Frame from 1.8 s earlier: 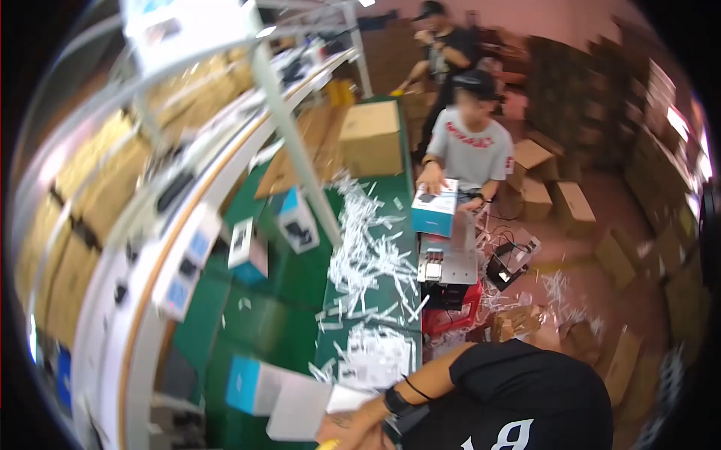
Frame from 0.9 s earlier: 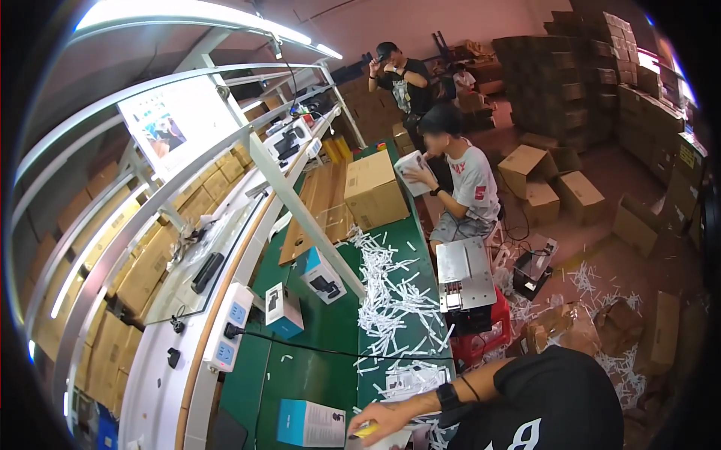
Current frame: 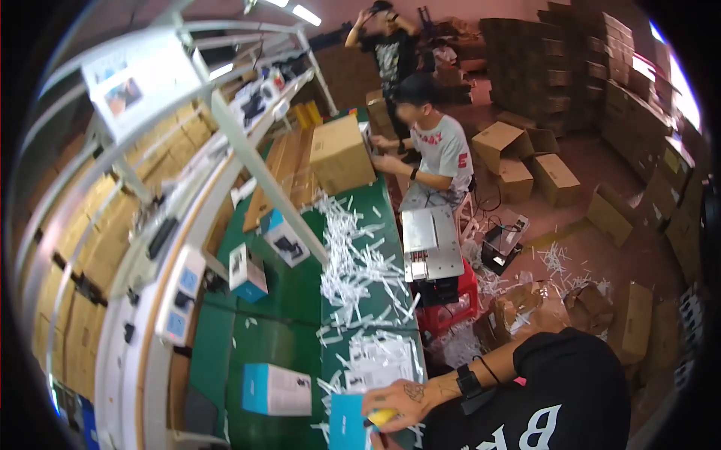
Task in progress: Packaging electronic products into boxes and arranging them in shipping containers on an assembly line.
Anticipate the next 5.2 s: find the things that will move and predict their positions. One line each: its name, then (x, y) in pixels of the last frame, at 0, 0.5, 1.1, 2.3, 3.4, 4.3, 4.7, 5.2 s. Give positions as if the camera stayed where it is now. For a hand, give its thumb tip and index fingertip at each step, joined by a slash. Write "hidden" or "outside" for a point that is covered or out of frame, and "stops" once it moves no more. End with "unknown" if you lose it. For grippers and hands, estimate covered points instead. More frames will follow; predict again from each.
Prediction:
yellow utility knife: (381, 417) (396, 404) (369, 417) (393, 393) (396, 420) (400, 423) (405, 424) (396, 428)
teal and white product box: (353, 422) (348, 429) (339, 422) (343, 435) (354, 434) (338, 441) (346, 444) (347, 438)
left hand: (375, 442)/(374, 434) (379, 431)/(360, 424) (375, 417)/(365, 410) (370, 439)/(350, 436) outside/(345, 449) outside outside (381, 442)/(338, 430)
right hand: (384, 430)/(370, 418) (396, 415)/(392, 400) (363, 422)/(367, 422) (399, 409)/(369, 397) (393, 427)/(380, 421) (394, 424)/(379, 424) (401, 426)/(386, 426) (392, 436)/(384, 428)

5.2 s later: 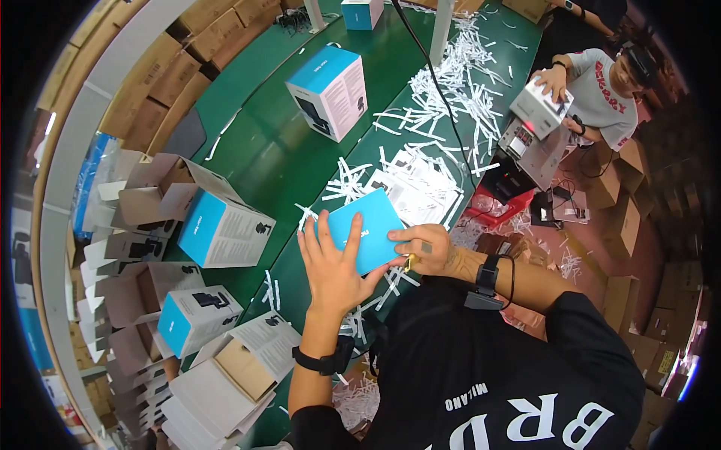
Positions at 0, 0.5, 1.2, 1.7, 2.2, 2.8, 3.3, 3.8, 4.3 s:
yellow utility knife: (410, 261) (485, 220) (484, 246) (505, 250) (485, 226) hidden hidden (334, 288) (376, 308)
teal and white product box: (365, 232) (360, 237) (320, 36) (311, 33) stops
teal and white product box: (178, 191) (178, 191) (178, 191) (172, 184) (169, 152) (342, 248) (354, 264) (333, 248) (339, 260)
white instruction leaflet: hidden hidden hidden hidden hidden hidden (441, 143) (292, 269) hidden
left hand: (381, 264)/(355, 216) (349, 277)/(333, 219) (300, 62)/(295, 85) (163, 197)/(159, 203) (154, 192)/(157, 175) (287, 269)/(301, 252) (292, 262)/(317, 267) (313, 299)/(288, 280) (317, 321)/(289, 282)
right hand: (396, 266)/(401, 251) (471, 226)/(475, 218) (471, 253)/(476, 249) (496, 259)/(498, 252) (476, 225)/(477, 218) (424, 181)/(423, 154) (449, 144)/(441, 124) (338, 293)/(295, 238) (379, 310)/(363, 304)

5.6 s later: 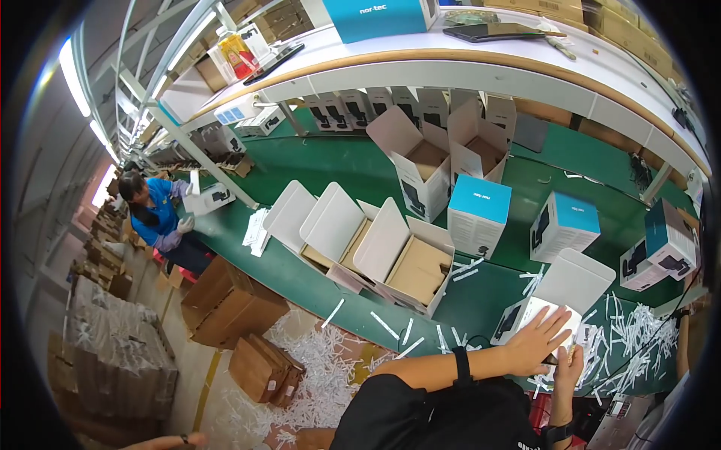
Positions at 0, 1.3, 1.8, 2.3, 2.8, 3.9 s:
yellow utility knife: hidden (568, 349) (561, 374) (560, 347) (527, 324) (502, 336)
right hand: (564, 349)/(567, 345) (561, 349)/(562, 344) (552, 380)/(549, 391) (559, 356)/(564, 343) (526, 328)/(533, 323) (488, 350)/(504, 342)

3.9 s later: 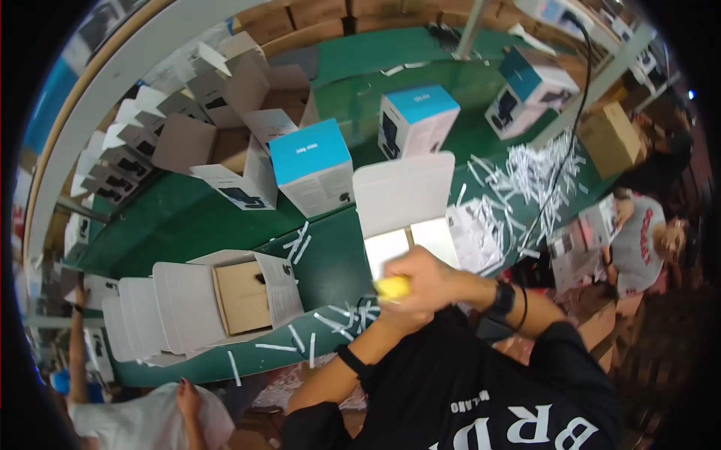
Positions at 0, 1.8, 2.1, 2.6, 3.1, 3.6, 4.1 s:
yellow utility knife: (391, 288) (456, 249) (442, 271) (448, 269) (454, 136) (477, 297) (477, 298)
teal and white product box: (410, 245) (417, 243) (409, 250) (414, 253) (421, 240) (424, 259) (418, 265)
left hand: (429, 295)/(432, 282) (422, 280)/(401, 239) (427, 288)/(405, 249) (439, 304)/(414, 253) (445, 297)/(419, 247) (415, 285)/(423, 271) (423, 288)/(423, 268)
right hand: (388, 312)/(398, 292) (460, 247)/(449, 218) (458, 269)/(434, 242) (450, 273)/(428, 244) (443, 161)/(442, 137) (467, 303)/(464, 284) (468, 310)/(474, 282)

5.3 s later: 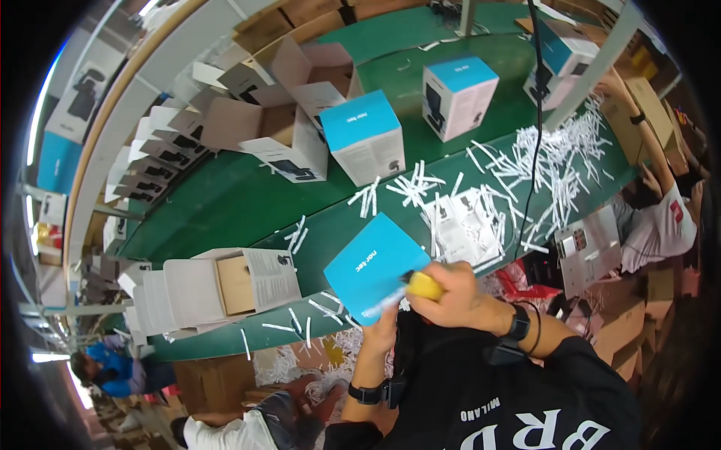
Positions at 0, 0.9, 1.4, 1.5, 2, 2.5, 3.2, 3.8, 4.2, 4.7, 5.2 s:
yellow utility knife: (422, 286) (424, 264) (421, 264) (422, 262) (431, 277) (424, 275) (420, 289) (417, 285) (416, 284) (435, 271) (439, 252)
teal and white product box: (377, 268) (368, 266) (363, 261) (363, 260) (369, 261) (368, 261) (372, 270) (368, 255) (368, 255) (389, 254) (382, 258)
left hand: (391, 301)/(380, 277) (387, 327)/(369, 305) (374, 305)/(324, 274) (373, 303)/(327, 273) (377, 307)/(337, 280) (375, 299)/(348, 279) (381, 305)/(372, 290) (393, 295)/(387, 262) (394, 289)/(391, 248) (385, 299)/(392, 239) (378, 298)/(401, 241)
right hand: (417, 294)/(419, 282) (419, 286)/(410, 258) (411, 280)/(410, 257) (410, 278)/(412, 257) (421, 277)/(418, 263) (418, 278)/(410, 262) (419, 278)/(410, 273) (412, 279)/(407, 273) (407, 284)/(407, 274) (418, 273)/(414, 268) (432, 263)/(429, 255)

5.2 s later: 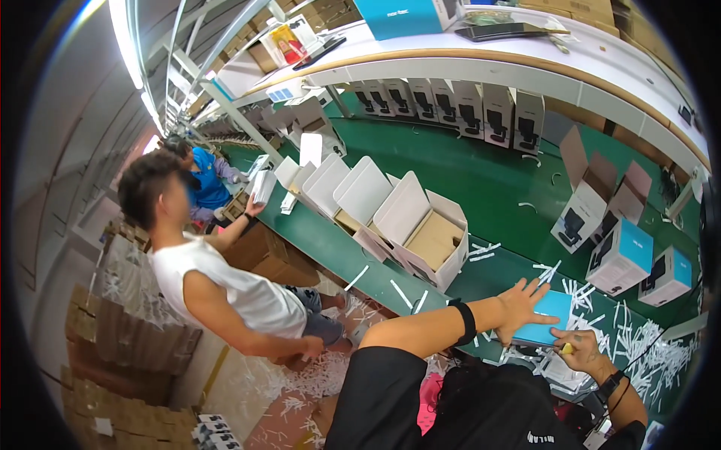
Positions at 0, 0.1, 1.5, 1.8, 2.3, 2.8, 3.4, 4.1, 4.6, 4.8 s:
yellow utility knife: (567, 349) (566, 347) (577, 380) (577, 367) (576, 355) (609, 270) (580, 287) (527, 313) (577, 315) hidden
teal and white product box: (541, 318) (541, 319) (527, 191) (523, 184) (538, 183) stops
open white product box: (584, 208) (584, 208) (584, 208) (584, 208) (623, 203) (571, 232) (489, 259) (467, 261) (478, 262) (478, 262)
open white product box: (625, 202) (625, 202) (625, 202) (625, 202) (625, 202) (625, 202) (649, 232) (538, 274) (537, 300) (524, 291)
left hand: (506, 343)/(559, 319) (505, 342)/(557, 321) (494, 195)/(499, 193) (511, 190)/(493, 171) (596, 216)/(614, 202) (535, 242)/(538, 240) (477, 304)/(469, 282) (474, 314)/(442, 292) (473, 312)/(446, 283) (476, 303)/(457, 274)
right hand: (555, 352)/(561, 345) (556, 354)/(561, 346) (572, 375)/(575, 378) (569, 364)/(574, 366) (567, 353)/(580, 349) (606, 273)/(615, 273) (656, 203)/(656, 198) (540, 320)/(535, 309) (573, 309)/(572, 305) (540, 313)/(528, 314)

